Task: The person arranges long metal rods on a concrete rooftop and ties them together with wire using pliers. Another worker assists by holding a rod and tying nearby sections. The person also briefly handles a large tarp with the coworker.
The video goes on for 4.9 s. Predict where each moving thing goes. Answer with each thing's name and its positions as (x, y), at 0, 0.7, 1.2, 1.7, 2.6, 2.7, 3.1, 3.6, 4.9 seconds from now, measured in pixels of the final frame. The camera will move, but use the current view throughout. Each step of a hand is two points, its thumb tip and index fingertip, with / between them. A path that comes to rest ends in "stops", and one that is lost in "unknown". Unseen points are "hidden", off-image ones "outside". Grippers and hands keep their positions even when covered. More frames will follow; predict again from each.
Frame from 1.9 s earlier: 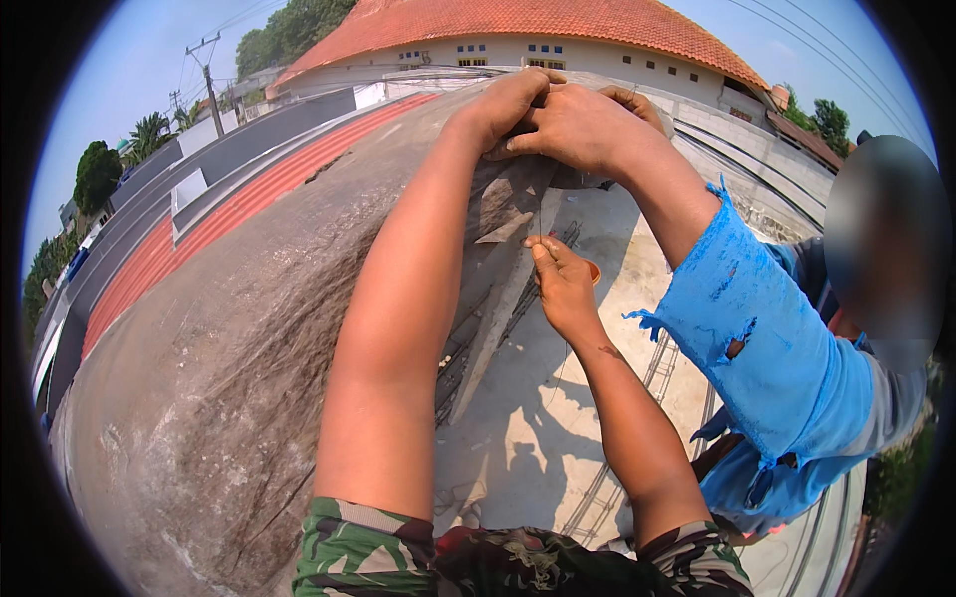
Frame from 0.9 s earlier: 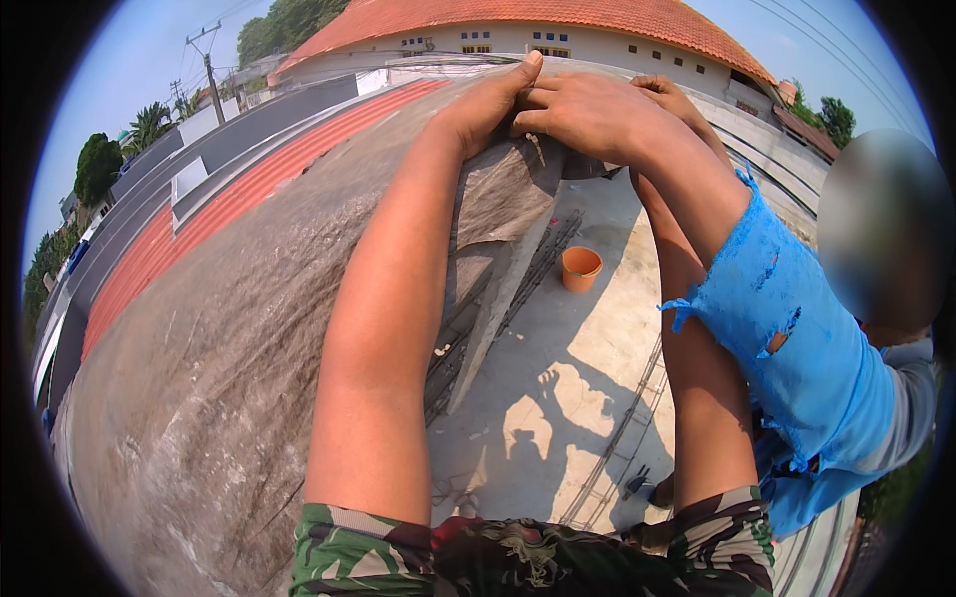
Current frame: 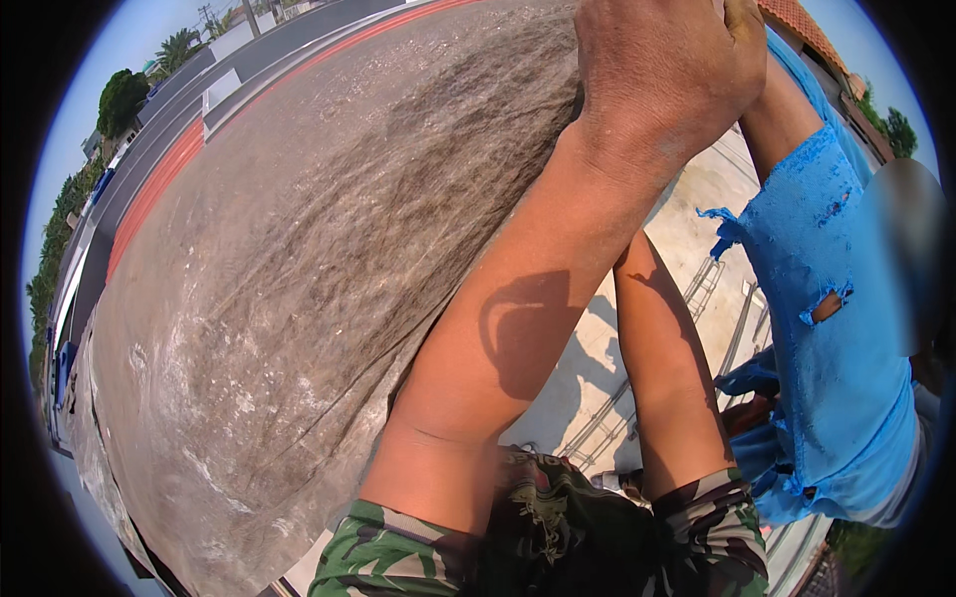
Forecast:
large grey-brown tarp: (284, 269) (307, 255) stops
left hand: (704, 27)/outside (454, 372)/(453, 372) (406, 411)/(407, 410) (384, 415)/(386, 416) (365, 466)/(368, 465) (363, 474)/(365, 472) (366, 472)/(367, 471) (378, 437)/(380, 436) (368, 474)/(367, 480)
right hand: (547, 111)/(569, 98) (551, 108)/(554, 92) (507, 161)/(513, 145) (515, 152)/(523, 140) (483, 350)/(498, 335) (496, 417)/(510, 409) (535, 480)/(546, 484) (479, 417)/(484, 414) (473, 448)/(480, 445)

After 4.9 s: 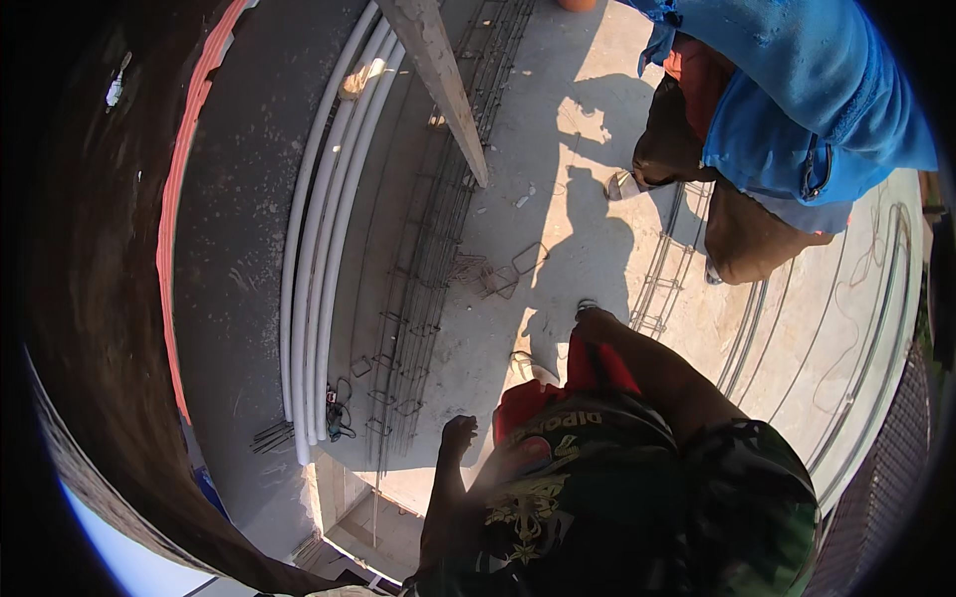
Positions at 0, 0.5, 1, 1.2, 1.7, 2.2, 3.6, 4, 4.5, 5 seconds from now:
left hand: (472, 418)/(475, 423) (491, 426)/(493, 427) (496, 473)/(502, 477) (469, 450)/(476, 454) (428, 414)/(436, 417) (389, 360)/(399, 368) (271, 149)/(274, 156) (297, 80)/(298, 89) (347, 29)/(345, 35) (364, 15)/(363, 19)
right hand: (575, 332)/(581, 323) (591, 376)/(593, 356) (570, 361)/(574, 339) (540, 347)/(549, 331) (479, 271)/(493, 268) (451, 209)/(460, 208) (363, 190)/(369, 195) (366, 72)/(373, 82) (318, 129)/(320, 141) (352, 91)/(356, 100)

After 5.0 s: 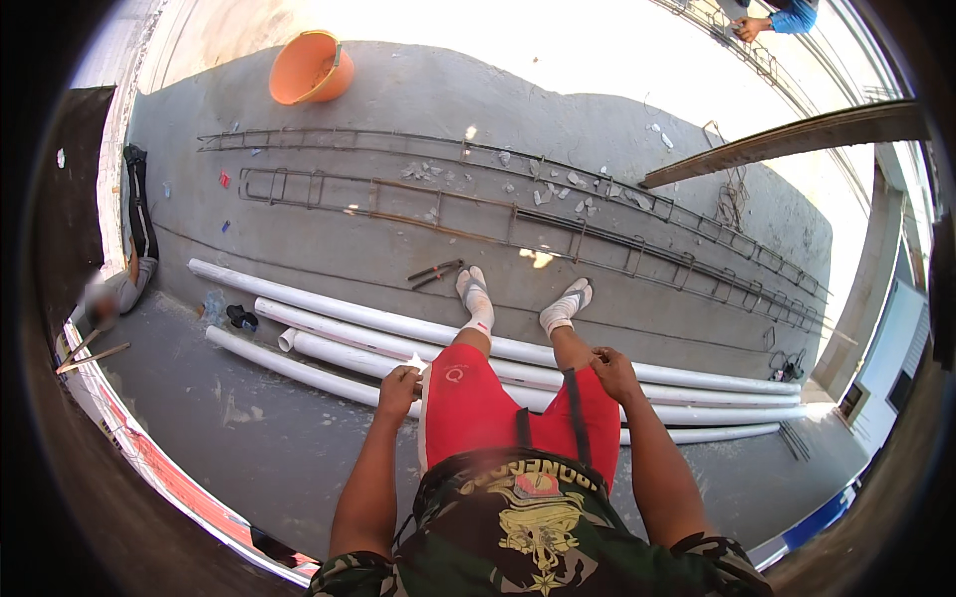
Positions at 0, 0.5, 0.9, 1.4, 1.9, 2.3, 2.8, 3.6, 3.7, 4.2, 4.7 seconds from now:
bunch of long steel rods: (642, 246) (642, 246) (642, 246) (601, 237) (607, 236) (606, 238) (613, 256) (578, 244) (578, 243) (583, 247) (573, 245)
left hand: (417, 370)/(420, 373) (506, 354)/(504, 356) (487, 264)/(483, 264) (556, 242)/(561, 227) (558, 236)/(564, 227) (557, 235)/(560, 226) (566, 247)/(566, 244) (546, 234)/(546, 234) (553, 236)/(553, 237) (546, 238)/(545, 238) (546, 240)/(545, 239)
right hand: (593, 360)/(598, 351) (616, 360)/(616, 356) (612, 289)/(617, 277) (615, 246)/(618, 234) (615, 248)/(616, 240) (614, 249)/(615, 245) (604, 259)/(606, 253) (619, 258)/(629, 255) (615, 258)/(625, 255) (620, 262)/(628, 260) (612, 262)/(623, 257)

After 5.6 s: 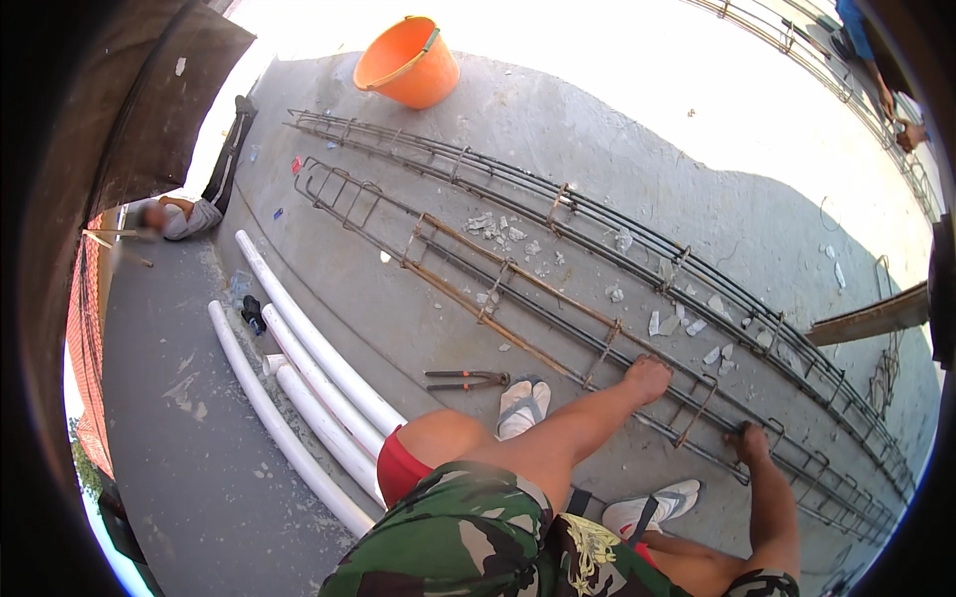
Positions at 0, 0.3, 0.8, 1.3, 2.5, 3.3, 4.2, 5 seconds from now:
bunch of long steel rods: (657, 388) (648, 389) (630, 374) (611, 360) (609, 342) (680, 384) (640, 345) (640, 345)
left hand: (659, 380)/(663, 377) (646, 399)/(653, 391) (634, 390)/(639, 382) (634, 385)/(635, 380) (642, 384)/(642, 377) (651, 387)/(654, 376) (681, 197)/(674, 197) (714, 172)/(699, 148)
right hand: (726, 438)/(742, 434) (700, 429)/(717, 424) (709, 430)/(722, 430) (714, 435)/(724, 432) (731, 434)/(732, 432) (712, 440)/(712, 441) (762, 303)/(768, 301) (723, 278)/(767, 246)

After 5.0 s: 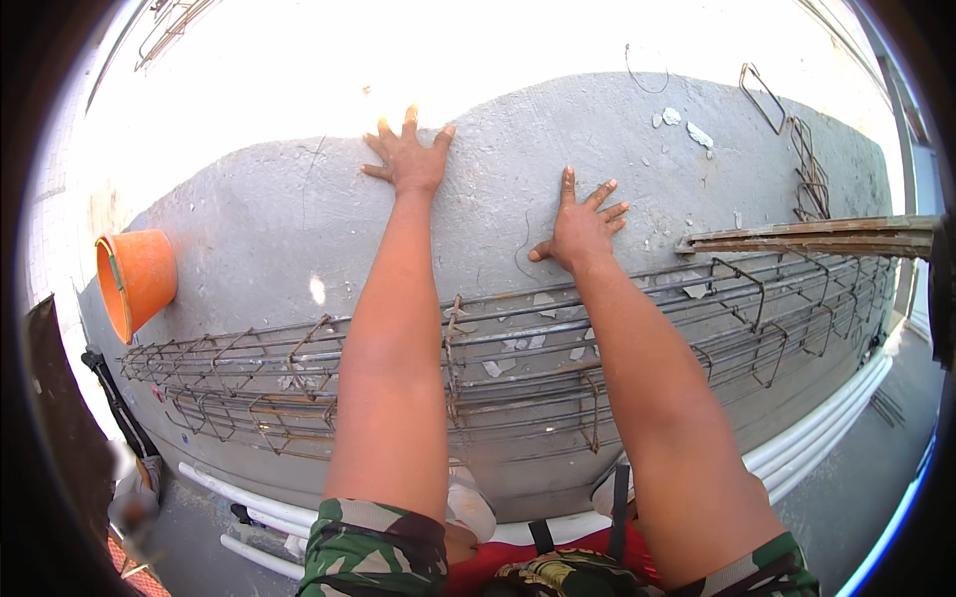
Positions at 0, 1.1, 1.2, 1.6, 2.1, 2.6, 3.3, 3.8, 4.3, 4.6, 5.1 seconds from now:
thin tie wire: hidden (375, 150) (359, 184) (391, 271) (503, 376) (417, 492) (402, 493) (354, 471) (386, 428) (355, 503) (423, 409)
left hand: (448, 132)/(413, 115) (355, 163)/(363, 156) (330, 206)/(342, 195) (355, 331)/(368, 311) (427, 465)/(423, 391) (254, 538)/(272, 501) (225, 509)/(238, 490) (194, 433)/(202, 399) (218, 440)/(225, 395) (197, 433)/(201, 417) (300, 384)/(298, 367)
right hand: (538, 255)/(574, 170) (534, 251)/(571, 169) (533, 248)/(570, 168) (519, 201)/(503, 141) (501, 442)/(494, 412) (525, 467)/(525, 444) (541, 471)/(545, 444) (526, 528)/(509, 449) (590, 411)/(573, 384) (559, 540)/(543, 520) (837, 382)/(776, 395)

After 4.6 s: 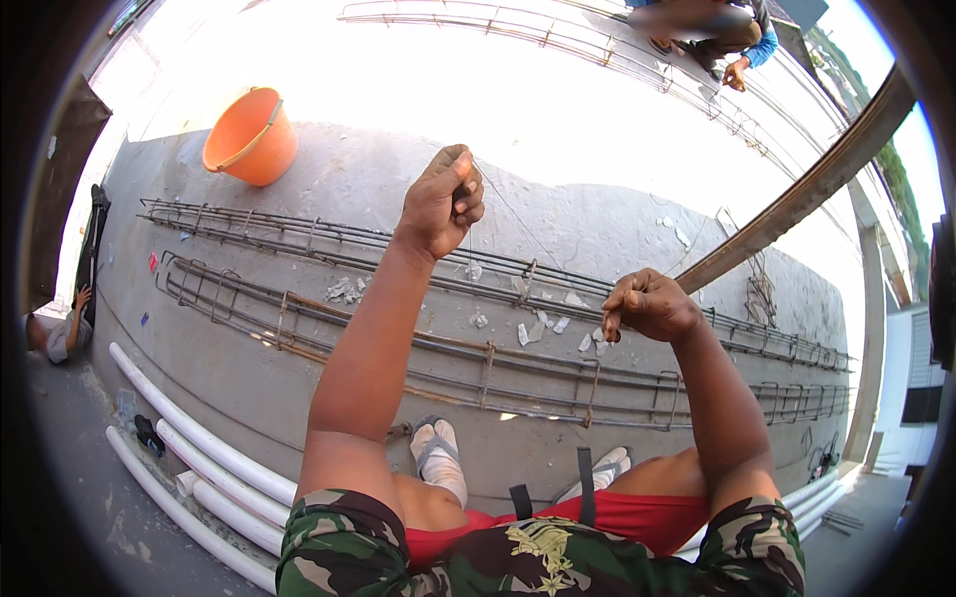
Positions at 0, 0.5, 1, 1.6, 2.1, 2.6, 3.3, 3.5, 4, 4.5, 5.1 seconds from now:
thin tie wire: (530, 231) (571, 217) (505, 254) (449, 241) (472, 217) (558, 238) (559, 232) (530, 223) (446, 201) (457, 213) (507, 227)
left hand: (464, 154)/(476, 151) (467, 217)/(465, 214) (422, 171)/(420, 171) (315, 141)/(328, 137) (325, 147)/(342, 143) (513, 185)/(534, 188) (508, 164)/(522, 172) (415, 108)/(431, 108) (280, 124)/(288, 113) (297, 149)/(306, 142) (423, 115)/(440, 113)
right hand: (630, 286)/(612, 299) (727, 220)/(704, 222) (581, 291)/(565, 305) (587, 303)/(577, 312) (627, 278)/(620, 282) (568, 287)/(563, 280) (593, 274)/(596, 268) (611, 265)/(604, 275) (589, 281)/(580, 297) (617, 254)/(593, 256) (532, 303)/(553, 249)

